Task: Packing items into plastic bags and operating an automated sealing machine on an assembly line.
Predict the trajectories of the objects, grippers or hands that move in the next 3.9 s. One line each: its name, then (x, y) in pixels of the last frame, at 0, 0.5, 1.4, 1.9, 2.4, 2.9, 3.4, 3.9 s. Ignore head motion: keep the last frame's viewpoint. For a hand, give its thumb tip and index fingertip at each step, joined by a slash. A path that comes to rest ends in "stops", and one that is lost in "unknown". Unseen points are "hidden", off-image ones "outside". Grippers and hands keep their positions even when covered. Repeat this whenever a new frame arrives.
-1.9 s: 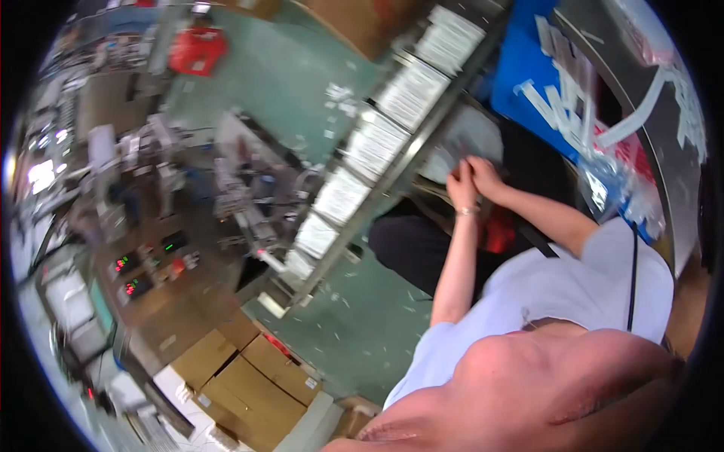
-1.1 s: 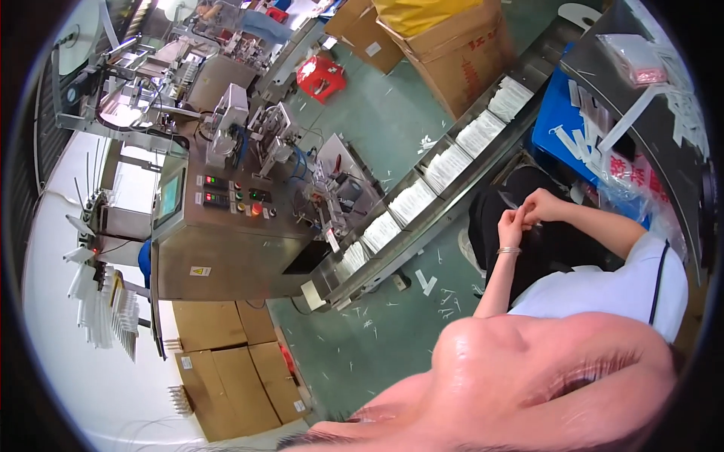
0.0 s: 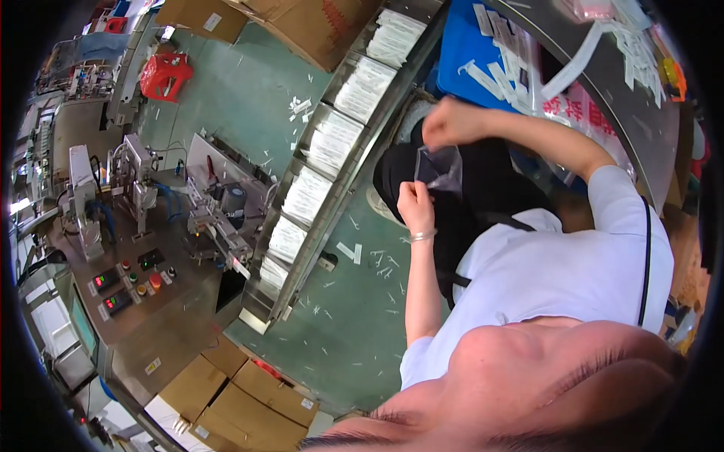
clear plastic zip bag: (440, 168) (444, 158) (443, 155) (443, 158) (436, 170) (424, 160) (420, 152) (423, 154)
stack of white paper packets: (395, 37) (398, 45) (437, 84) (453, 158) (452, 177) (436, 159) (435, 146) (437, 141)
left hand: (421, 180)/(424, 191) (429, 164)/(429, 174) (444, 162)/(442, 166) (448, 163)/(450, 163) (426, 182)/(428, 179) (446, 172)/(446, 175) (453, 165)/(447, 171) (458, 156)/(455, 163)
right hand: (439, 147)/(434, 140) (393, 51)/(407, 25) (446, 99)/(429, 67) (461, 158)/(450, 144) (466, 166)/(452, 166) (457, 157)/(447, 151) (449, 142)/(442, 131) (453, 144)/(446, 133)

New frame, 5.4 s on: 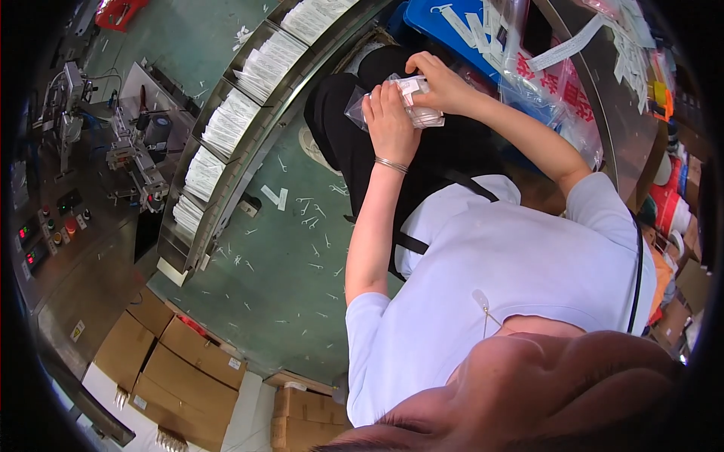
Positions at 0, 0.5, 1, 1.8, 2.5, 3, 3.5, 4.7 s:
clear plastic zip bag: (390, 105) (386, 105) (386, 103) (392, 82) (391, 89) stops
stack of white paper packets: (414, 102) (394, 105) (389, 104) (394, 83) (388, 89) stops
stack of white paper packets: (316, 18) (316, 18) (316, 18) outside outside outside outside (464, 22)
left hand: (418, 117)/(398, 85) (425, 110)/(403, 80) (426, 120)/(399, 84) (427, 99)/(376, 49) (344, 4)/(336, 3) outside (421, 8)/outside (437, 17)/(434, 5)
right hand: (412, 94)/(410, 74) (416, 93)/(405, 77) (395, 26)/(393, 23) outside outside outside outside (453, 36)/(435, 9)

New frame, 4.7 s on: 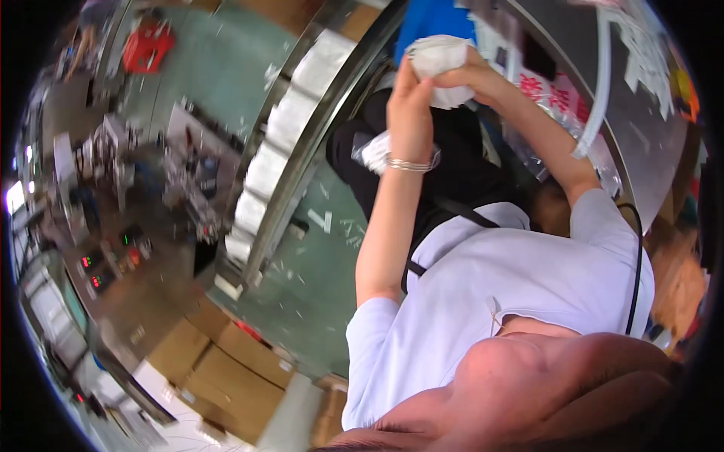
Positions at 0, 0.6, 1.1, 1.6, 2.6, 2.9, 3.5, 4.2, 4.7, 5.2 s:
clear plastic zip bag: (387, 153) (395, 160) (386, 148) (385, 148) (382, 159) (383, 163) (383, 170) (397, 150) (409, 136) (438, 121)
stack of white paper packets: (441, 70) (446, 113) (412, 160) (409, 169) (391, 159) (382, 170) (375, 181) (378, 170) (393, 149) (424, 131)
left hand: (415, 70)/(418, 48) (415, 157)/(396, 136) (414, 154)/(412, 155) (399, 163)/(403, 166) (411, 163)/(409, 173) (411, 157)/(404, 161) (423, 160)/(415, 161) (394, 177)/(360, 161) (251, 222)/(250, 228) (303, 248)/(309, 250)
right hand: (440, 81)/(421, 52) (449, 114)/(432, 87) (421, 166)/(405, 138) (421, 152)/(406, 147) (419, 158)/(408, 145) (417, 160)/(407, 148) (408, 143)/(397, 137) (413, 151)/(402, 122) (420, 129)/(412, 106) (447, 116)/(445, 98)

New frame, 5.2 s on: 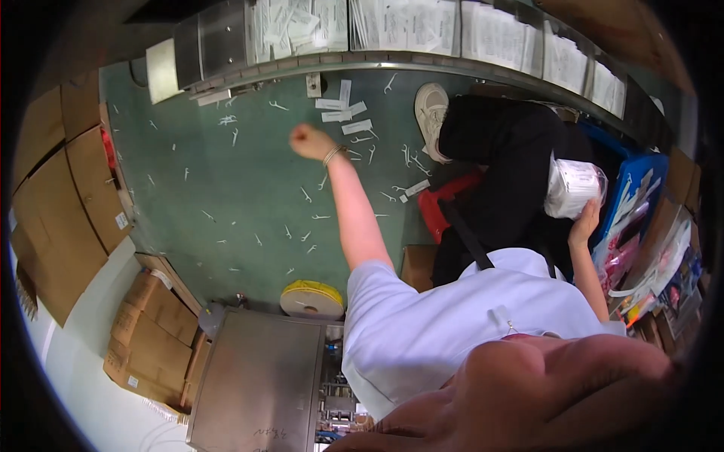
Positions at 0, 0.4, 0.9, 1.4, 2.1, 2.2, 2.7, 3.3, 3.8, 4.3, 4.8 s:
clear plastic zip bag: (575, 188) (582, 203) (582, 204) (582, 209) (576, 204) (574, 204) (553, 183) (601, 195) (590, 212) (579, 219) (558, 189)
stack of white paper packets: (574, 188) (582, 203) (582, 204) (584, 208) (578, 203) (576, 203) (552, 183) (599, 196) (588, 213) (578, 221) (558, 189)
few loose white paper packets: (343, 110) (351, 120) (348, 112) (362, 128) (347, 142) (348, 138) (364, 20) hidden hidden hidden hidden
left hand: (301, 118)/(300, 126) (328, 110)/(333, 127) (338, 103)/(331, 105) (356, 129)/(352, 122) (350, 149)/(344, 149) (350, 140)/(345, 140) (402, 23)/(379, 7) (576, 212)/(599, 181) (581, 209)/(588, 183) (570, 207)/(571, 201) (561, 222)/(561, 217)
right hand: (590, 199)/(590, 184) (603, 205)/(600, 189) (603, 204)/(598, 189) (603, 211)/(598, 195) (598, 208)/(592, 193) (594, 209)/(591, 194) (574, 191)/(577, 172) (593, 225)/(601, 218) (580, 242)/(585, 242) (571, 258)/(575, 253) (535, 210)/(533, 204)

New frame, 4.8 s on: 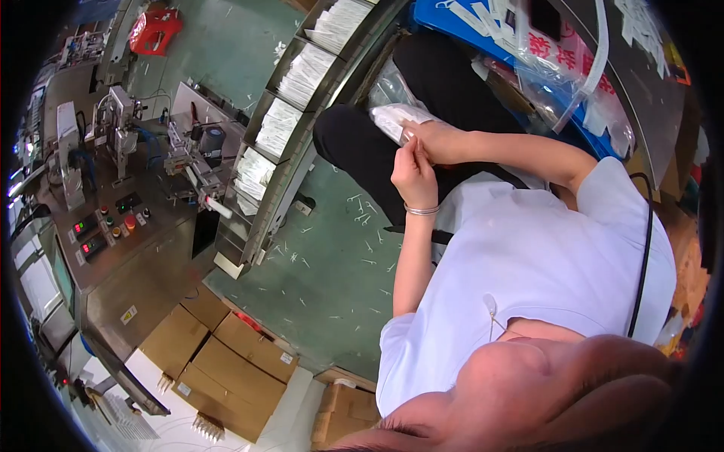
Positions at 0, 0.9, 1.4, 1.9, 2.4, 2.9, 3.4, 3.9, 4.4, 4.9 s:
clear plastic zip bag: (402, 122) (388, 103) (408, 101) (425, 111) (417, 111) (419, 110) (420, 112) (411, 102) (421, 106) (432, 109)
stack of white paper packets: (402, 122) (388, 103) (407, 107) (425, 111) (417, 111) (419, 110) (420, 112) (413, 108) (422, 110) (428, 113)
left hand: (423, 140)/(420, 137) (395, 109)/(392, 108) (405, 98)/(404, 99) (394, 87)/(395, 86) (378, 123)/(382, 119) (447, 134)/(459, 124) (454, 131)/(465, 117) (437, 109)/(446, 93) (448, 117)/(455, 119) (456, 121)/(463, 125)
right hand: (420, 150)/(419, 146) (394, 123)/(393, 117) (415, 122)/(417, 120) (454, 123)/(451, 116) (454, 129)/(450, 126) (455, 130)/(456, 126) (443, 122)/(448, 121) (426, 101)/(432, 98) (413, 88)/(417, 85) (406, 75)/(411, 71)

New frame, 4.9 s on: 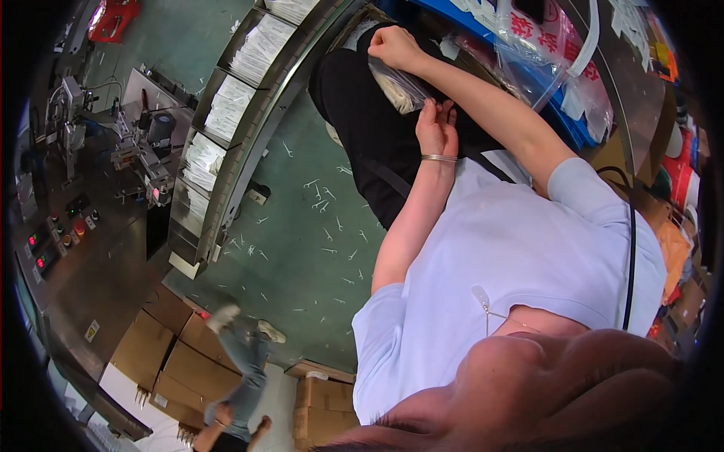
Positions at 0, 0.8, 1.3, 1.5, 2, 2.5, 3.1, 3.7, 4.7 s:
clear plastic zip bag: (399, 85) (420, 53) (524, 105) (567, 141) (601, 203) hidden hidden hidden hidden
stack of white paper packets: (395, 89) (416, 55) (524, 105) (567, 141) (600, 204) hidden hidden hidden hidden
left hand: (426, 98)/(434, 102) (388, 53)/(384, 48) (505, 71)/(507, 69) (558, 108)/(558, 112) (544, 163)/(536, 161) (428, 109)/(424, 110) (93, 167)/(99, 180) unknown
right hand: (373, 49)/(377, 45) (453, 59)/(454, 25) (534, 121)/(564, 92) (583, 181)/(608, 149) (595, 200)/(600, 213) (561, 117)/(560, 116) (404, 52)/(402, 57) (190, 5)/(218, 8) (117, 53)/(125, 41)

